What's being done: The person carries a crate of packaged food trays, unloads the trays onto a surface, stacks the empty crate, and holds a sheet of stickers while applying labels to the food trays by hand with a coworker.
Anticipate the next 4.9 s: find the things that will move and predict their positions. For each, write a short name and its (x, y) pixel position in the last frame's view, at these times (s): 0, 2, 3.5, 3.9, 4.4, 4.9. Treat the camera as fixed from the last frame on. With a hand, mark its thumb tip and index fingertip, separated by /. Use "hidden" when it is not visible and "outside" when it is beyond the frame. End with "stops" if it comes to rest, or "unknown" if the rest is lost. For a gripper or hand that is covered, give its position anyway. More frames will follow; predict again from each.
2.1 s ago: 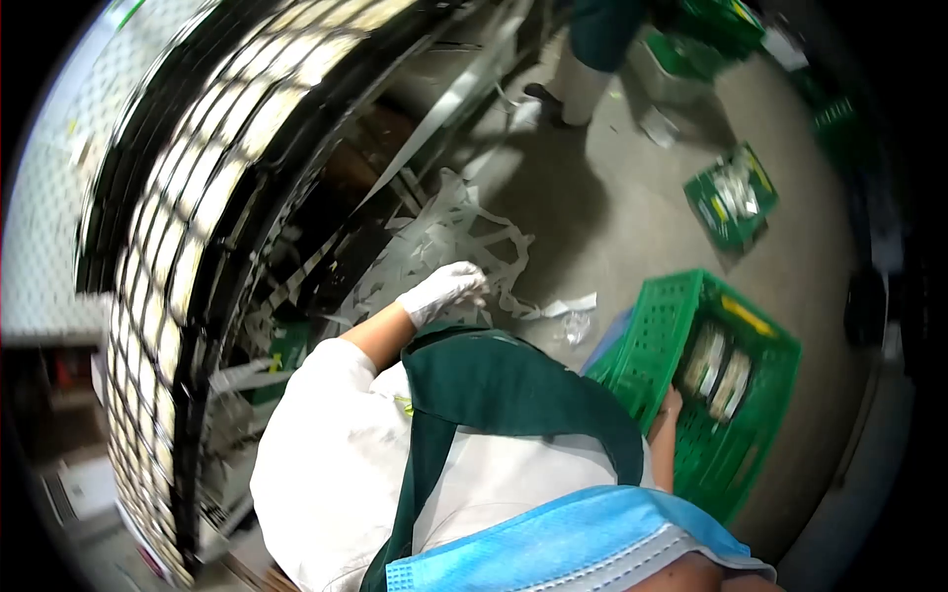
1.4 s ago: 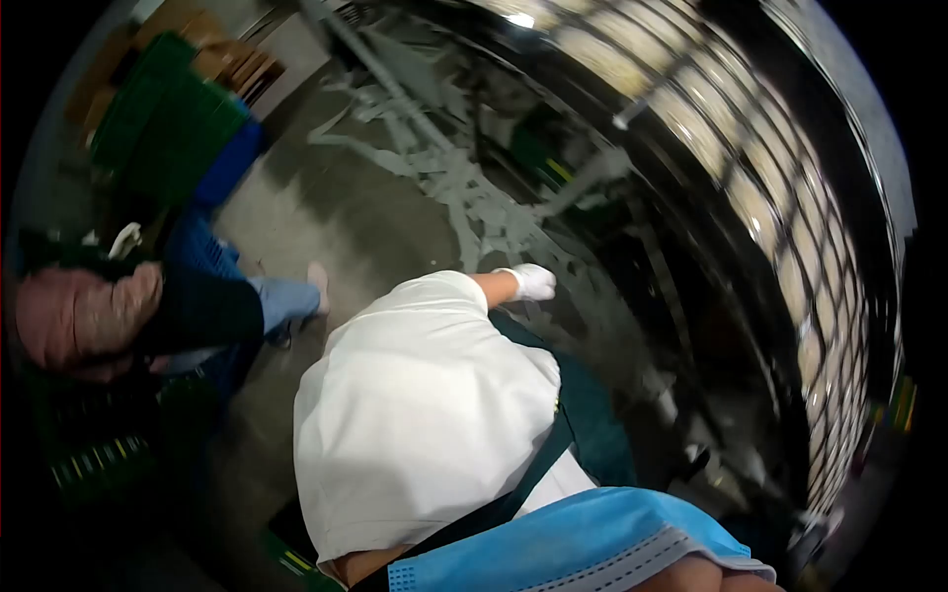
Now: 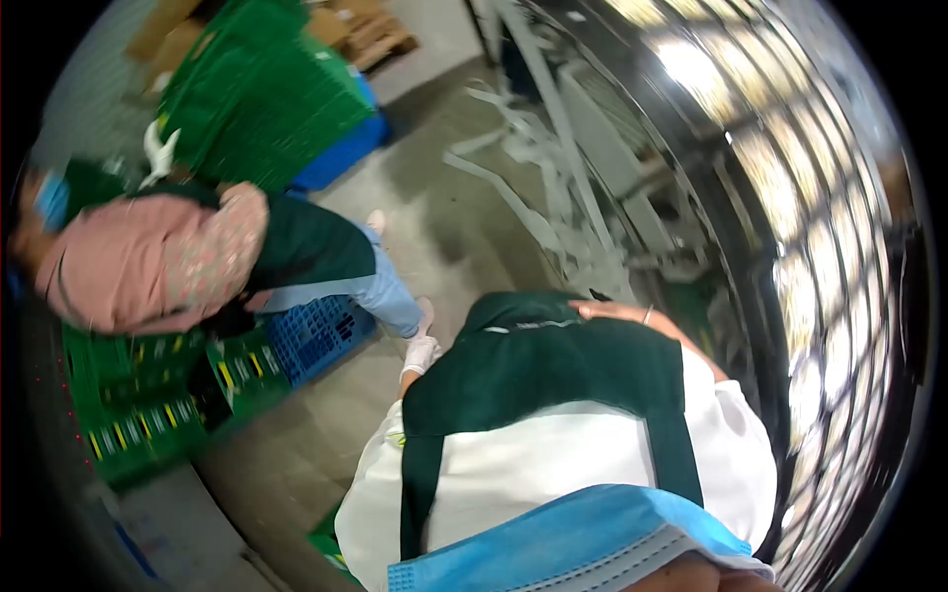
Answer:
sheet of green stickers: hidden (545, 224) (468, 541) (463, 574) (451, 556) (457, 552)
left hand: (437, 334)/(441, 335) (479, 183)/(469, 153) (374, 490)/(399, 475) (471, 569)/(479, 567) (435, 535)/(445, 537) (439, 532)/(458, 525)
right hand: (585, 311)/(573, 308) (572, 225)/(575, 215) (525, 580)/(537, 572) (475, 588)/(484, 590) (501, 579)/(510, 583) (509, 584)/(522, 579)

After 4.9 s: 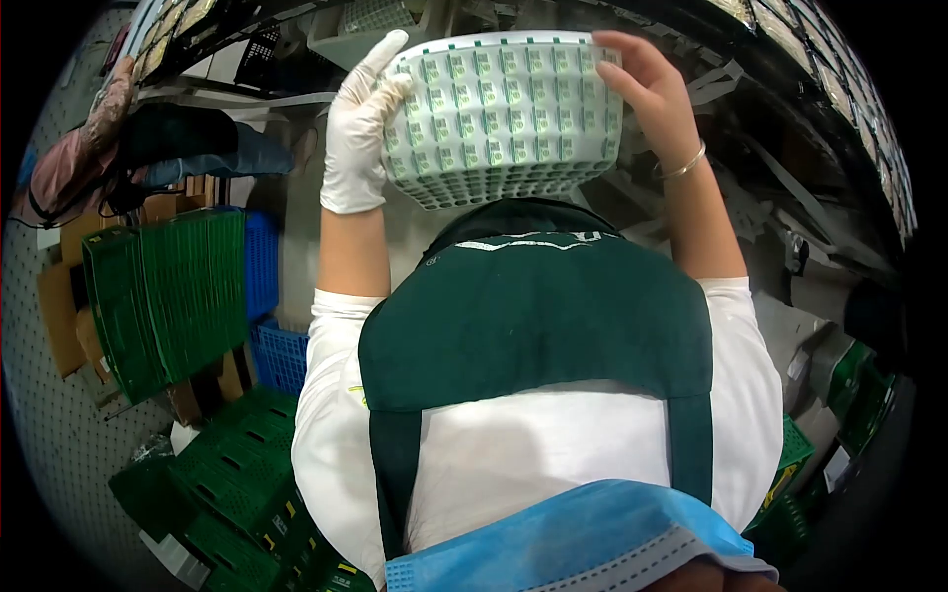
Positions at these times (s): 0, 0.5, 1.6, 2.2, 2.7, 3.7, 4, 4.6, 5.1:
sheet of green stickers: (504, 118) (480, 173) (450, 153) (483, 137) (523, 121) (396, 175) (405, 170) (302, 182) (239, 235)
left hand: (411, 80)/(408, 44) (406, 179)/(400, 155) (359, 161)/(358, 157) (378, 132)/(374, 104) (421, 87)/(434, 62) (325, 187)/(323, 155) (304, 170)/(303, 171) (245, 185)/(243, 181) (222, 230)/(220, 205)
right hand: (603, 66)/(593, 41) (559, 130)/(548, 107) (545, 105)/(544, 89) (565, 99)/(563, 85) (620, 113)/(621, 95) (502, 113)/(510, 98) (517, 112)/(538, 126) (394, 130)/(424, 150) (242, 208)/(230, 196)

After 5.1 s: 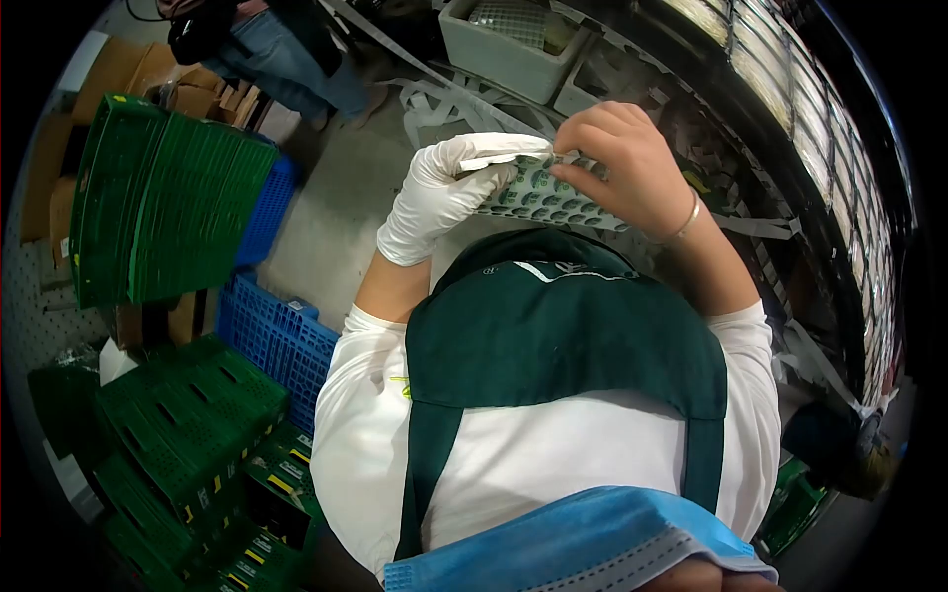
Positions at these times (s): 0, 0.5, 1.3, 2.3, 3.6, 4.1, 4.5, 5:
sheet of green stickers: (541, 192) (569, 189) (621, 188) (556, 146) outside outside outside outside
left hand: (512, 170)/(526, 142) (545, 161)/(553, 147) (581, 149)/(580, 140) (500, 114)/(499, 106) outside outside outside outside
right hand: (565, 170)/(571, 151) (601, 174)/(605, 156) (688, 177)/(700, 130) (613, 129)/(600, 87) outside outside outside outside

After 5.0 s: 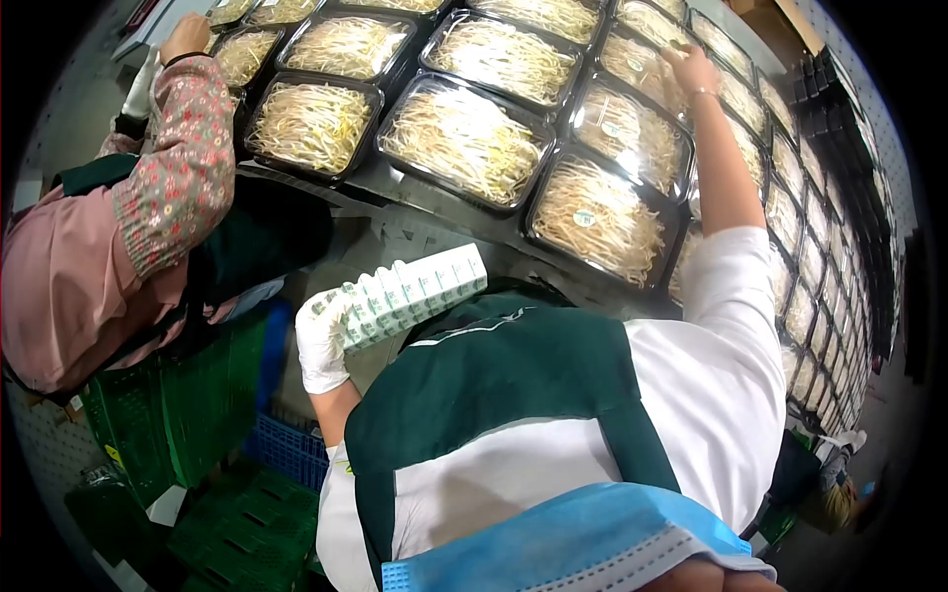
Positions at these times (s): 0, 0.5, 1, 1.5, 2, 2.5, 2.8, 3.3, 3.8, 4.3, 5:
sheet of green stickers: (409, 296) (426, 300) (396, 311) (428, 268) (412, 248) (394, 160) (371, 155) (379, 212) (368, 269) (415, 259) (444, 345)
left hand: (343, 302)/(345, 294) (347, 322)/(350, 304) (364, 293)/(362, 287) (364, 232)/(369, 215) (342, 259)/(343, 255) (347, 70)/(351, 62) (269, 47)/(265, 49) (393, 22)/(398, 22) (280, 254)/(280, 253) (361, 267)/(363, 260) (397, 342)/(398, 338)
right hand: (659, 48)/(682, 48) (670, 30)/(689, 37) (388, 281)/(364, 259) (428, 235)/(417, 231) outside outside outside outside outside (494, 53)/(489, 36) (496, 80)/(503, 75)

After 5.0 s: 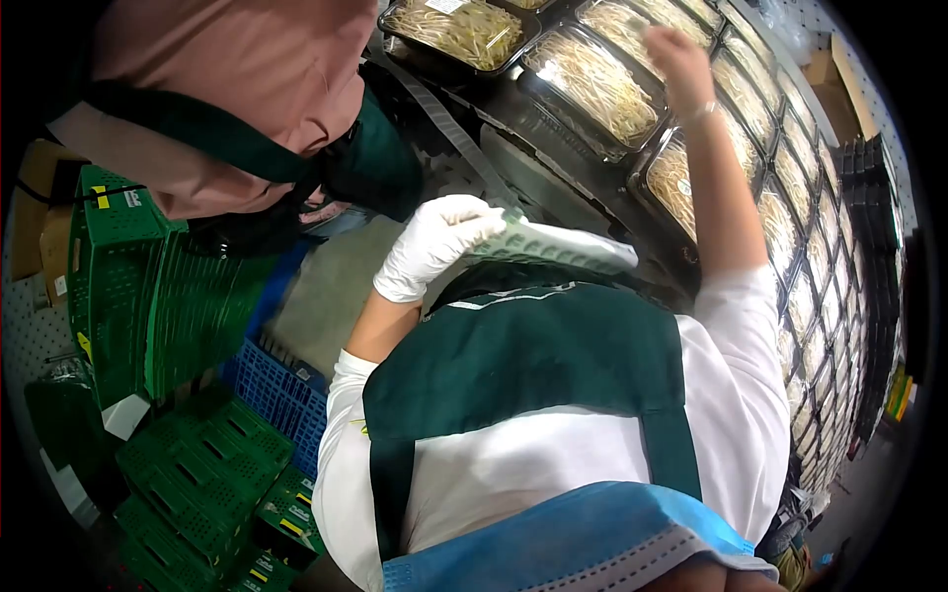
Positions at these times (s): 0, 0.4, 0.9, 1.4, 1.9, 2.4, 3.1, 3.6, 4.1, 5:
sheet of green stickers: (551, 246) (530, 229) (503, 244) (484, 261) (473, 290) (635, 338) (707, 377) (622, 363) (602, 360) (624, 325)
left hand: (499, 230)/(498, 228) (473, 218)/(475, 221) (449, 217)/(461, 212) (404, 243)/(415, 235) (389, 261)/(377, 196) (575, 298)/(576, 277) (705, 364)/(712, 344) (594, 347)/(600, 330) (568, 346)/(570, 331) (578, 325)/(575, 307)
right hand: (637, 39)/(638, 40) (623, 26)/(650, 41) (513, 178)/(517, 171) (609, 70)/(631, 61) (573, 295)/(590, 249) (713, 327)/(715, 338) (749, 366)/(749, 358) (792, 317)/(816, 290) (761, 284)/(788, 265) (784, 164)/(791, 155)

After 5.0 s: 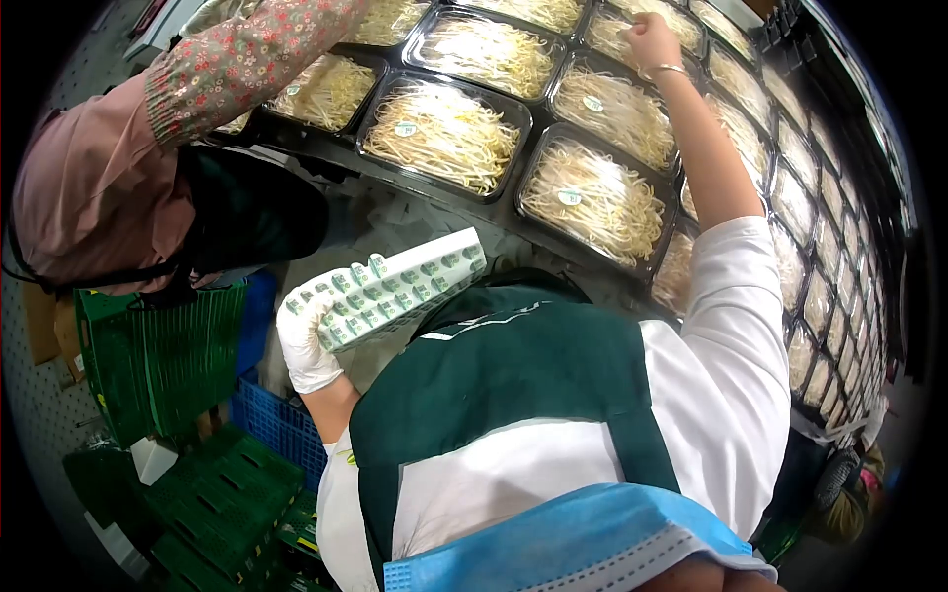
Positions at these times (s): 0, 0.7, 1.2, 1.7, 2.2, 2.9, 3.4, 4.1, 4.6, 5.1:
sheet of green stickers: (397, 290) (465, 184) (430, 192) (459, 176) (424, 227) (453, 202) (453, 239) (551, 302) (533, 462) (578, 427)
left hand: (324, 301)/(320, 287) (363, 185)/(375, 162) (379, 152)/(381, 144) (360, 165)/(367, 160) (331, 239)/(339, 237) (450, 127)/(452, 123) (385, 216)/(385, 205) (487, 289)/(495, 279) (504, 448)/(518, 422) (538, 416)/(543, 407)
right hand: (625, 34)/(638, 21) outside (430, 135)/(404, 115) outside outside (750, 58)/(766, 55) (753, 96)/(773, 85) (715, 172)/(719, 144) (514, 439)/(517, 438) (715, 189)/(724, 174)

